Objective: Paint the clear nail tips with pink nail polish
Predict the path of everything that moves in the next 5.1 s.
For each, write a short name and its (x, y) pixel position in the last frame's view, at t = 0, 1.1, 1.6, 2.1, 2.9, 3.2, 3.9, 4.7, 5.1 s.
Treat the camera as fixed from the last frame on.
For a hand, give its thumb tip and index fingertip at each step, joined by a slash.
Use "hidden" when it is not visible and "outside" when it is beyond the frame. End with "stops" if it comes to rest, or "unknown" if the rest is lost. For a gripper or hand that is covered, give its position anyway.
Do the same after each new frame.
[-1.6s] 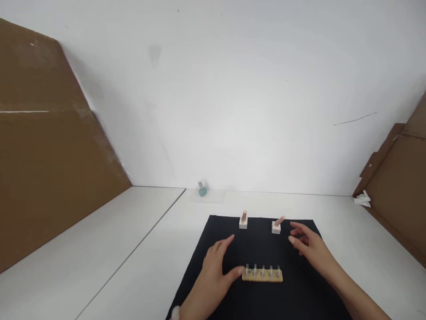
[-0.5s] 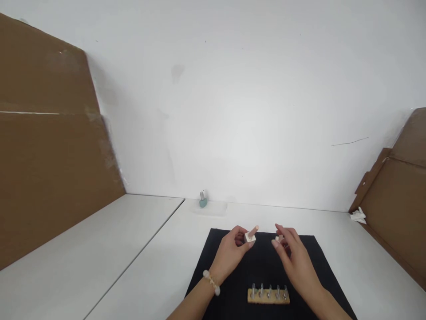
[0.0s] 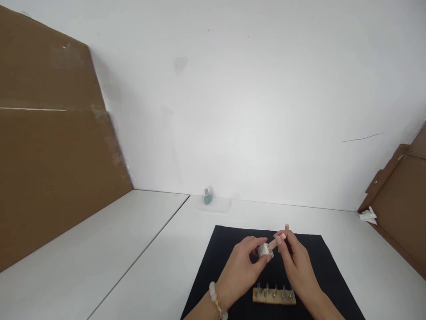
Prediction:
white square nail polish bottle: (264, 252) (272, 265) (269, 253) (268, 252) (267, 250) (267, 250) (266, 250) stops
pink polish cap with brush: (277, 242) (284, 248) (284, 247) (285, 245) (281, 245) (282, 244) (280, 245) (287, 241) (284, 244)
left hand: (269, 254)/(271, 244) (278, 261)/(276, 256) (271, 259)/(274, 245) (267, 258)/(270, 242) (266, 256)/(270, 246) (265, 254)/(271, 246) stops
right hand: (278, 236)/(274, 244) (285, 242)/(282, 250) (287, 244)/(281, 245) (286, 242)/(281, 247) (284, 245)/(279, 244) (283, 240)/(280, 246) (282, 243)/(277, 242) (289, 239)/(285, 239) (285, 245)/(280, 242)

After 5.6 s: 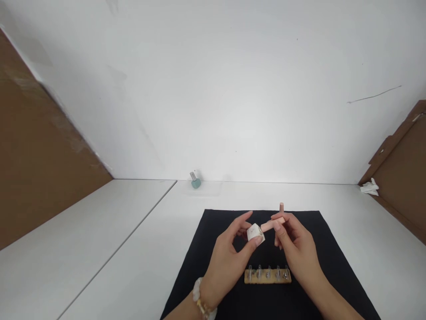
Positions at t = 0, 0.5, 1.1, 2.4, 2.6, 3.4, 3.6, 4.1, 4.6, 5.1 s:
white square nail polish bottle: (255, 235) (254, 240) (249, 226) (250, 223) (251, 224) (245, 227) stops
pink polish cap with brush: (272, 224) (271, 226) (283, 218) (273, 231) (271, 231) (288, 214) (295, 211) (324, 212) (336, 263) (274, 235)
left hand: (257, 235)/(255, 216) (258, 222)/(258, 232) (251, 232)/(253, 222) (245, 228)/(250, 222) (246, 229)/(252, 222) (244, 229)/(244, 220) (238, 237)/(239, 230) (253, 281)/(253, 277) (250, 281)/(249, 284) (236, 289)/(244, 267)
right hand: (275, 221)/(270, 223) (274, 219)/(269, 224) (287, 215)/(282, 215) (277, 234)/(271, 227) (274, 236)/(268, 227) (294, 211)/(288, 211) (300, 208)/(293, 209) (337, 210)/(322, 211) (346, 262)/(336, 253) (273, 235)/(274, 234)

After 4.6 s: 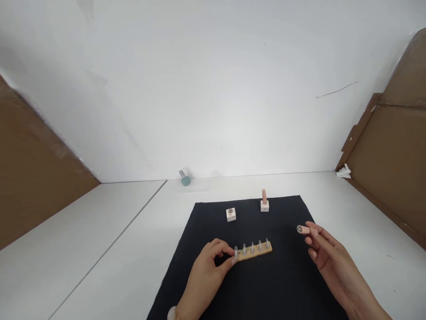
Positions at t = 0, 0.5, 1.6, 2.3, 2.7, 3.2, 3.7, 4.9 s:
pink polish cap with brush: (304, 230) (251, 212) (231, 205) (229, 206) (230, 205) (227, 205) stops
clear nail tip on metal peg: (267, 243) (256, 244) stops
left hand: (234, 254)/(234, 257) (223, 263)/(229, 244) (232, 215)/(231, 211) (232, 215)/(230, 211) (232, 214)/(230, 211) (230, 212)/(228, 211) (229, 212)/(228, 209) (237, 302)/(244, 300)
right hand: (310, 227)/(306, 224) (250, 211)/(252, 212) (234, 201)/(233, 206) (232, 203)/(231, 206) (231, 203)/(233, 203) (228, 207)/(222, 200) (224, 210)/(222, 203) (275, 250)/(269, 252)

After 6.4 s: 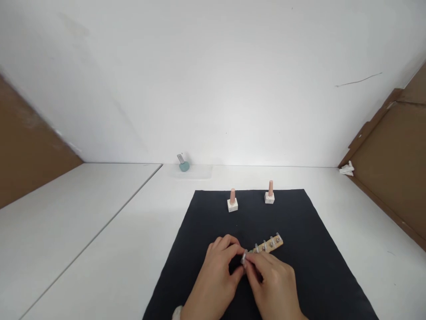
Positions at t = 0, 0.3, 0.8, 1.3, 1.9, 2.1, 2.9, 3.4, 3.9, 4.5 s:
wooden nail stand base: (264, 249) (254, 251) (252, 249) (255, 255) (256, 256) (256, 253) (257, 260) (258, 261) (255, 265) (255, 265)
clear nail tip on metal peg: (244, 258) (290, 226) (286, 224) stops
clear nail tip on metal peg: (256, 249) (245, 248) (244, 247) (248, 253) (248, 253) (248, 251) (249, 259) (251, 259) stops
clear nail tip on metal peg: (264, 245) (255, 247) (253, 244) (257, 251) (257, 251) (257, 249) (259, 256) (260, 257) hidden hidden
clear nail tip on metal peg: (272, 241) (263, 244) (261, 242) (266, 248) (266, 249) (266, 247) (275, 238) (260, 225) (241, 233) (238, 236)
clear nail tip on metal peg: (278, 237) (272, 241) (270, 240) (275, 245) (301, 236) (291, 234) hidden hidden (292, 235) (292, 235)
left hand: (236, 264)/(246, 262) (231, 260)/(238, 255) (226, 258)/(236, 253) (229, 265)/(239, 257) (228, 263)/(238, 259) (229, 264)/(239, 258) (229, 275)/(240, 267) (230, 276)/(243, 268) (234, 258)/(238, 245) (241, 244)/(241, 249)
right hand: (250, 257)/(241, 262) (286, 231)/(282, 233) (290, 230)/(288, 229) (274, 243)/(273, 254) (294, 237)/(297, 245) (289, 239)/(288, 237) (270, 239)/(270, 250) (266, 223)/(265, 235) (242, 237)/(240, 242) (240, 237)/(237, 245)

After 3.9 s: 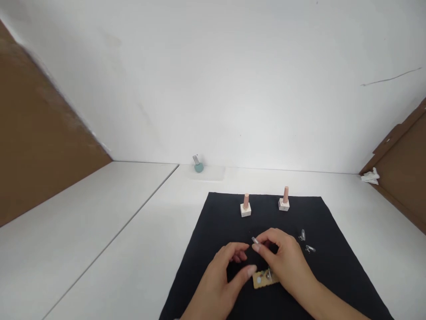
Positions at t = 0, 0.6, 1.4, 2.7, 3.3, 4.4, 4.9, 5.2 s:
wooden nail stand base: (270, 277) (270, 277) (279, 273) stops
clear nail tip on metal peg: (268, 274) (268, 274) (268, 274) (268, 274) (268, 274) (269, 272) (277, 242) (277, 237)
clear nail tip on metal peg: hidden hidden (280, 268) (370, 235) (345, 262) (259, 236) stops
clear nail tip on metal peg: (256, 241) (253, 244) (247, 236) (283, 235) (289, 235) stops
left hand: (249, 268)/(253, 253) (256, 254)/(257, 259) (238, 242)/(241, 237) (280, 239)/(281, 241) (273, 237)/(277, 233) (261, 275)/(270, 285) (268, 241)/(275, 247) (271, 235)/(276, 240)
right hand: (257, 245)/(255, 251) (255, 245)/(252, 254) (291, 276)/(284, 277) (358, 236)/(355, 238) (344, 263)/(340, 268) (298, 266)/(287, 259) (304, 280)/(292, 271) (323, 255)/(317, 248)

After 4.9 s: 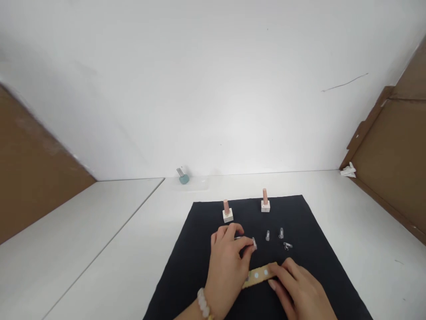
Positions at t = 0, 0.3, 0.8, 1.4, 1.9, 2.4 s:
clear nail tip on metal peg: (238, 240) (238, 240) (238, 240) (226, 248) (227, 244) (226, 243)
clear nail tip on metal peg: (288, 245) (288, 245) (288, 249) (236, 233) (237, 236) (239, 237)
left hand: (247, 243)/(254, 249) (252, 237)/(257, 242) (233, 245)/(232, 233) (223, 250)/(231, 253) (226, 246)/(231, 241) (218, 247)/(233, 217)
right hand: (277, 277)/(269, 269) (295, 250)/(292, 244) (288, 250)/(290, 258) (240, 229)/(242, 234) (241, 233)/(243, 238) (242, 236)/(246, 242)

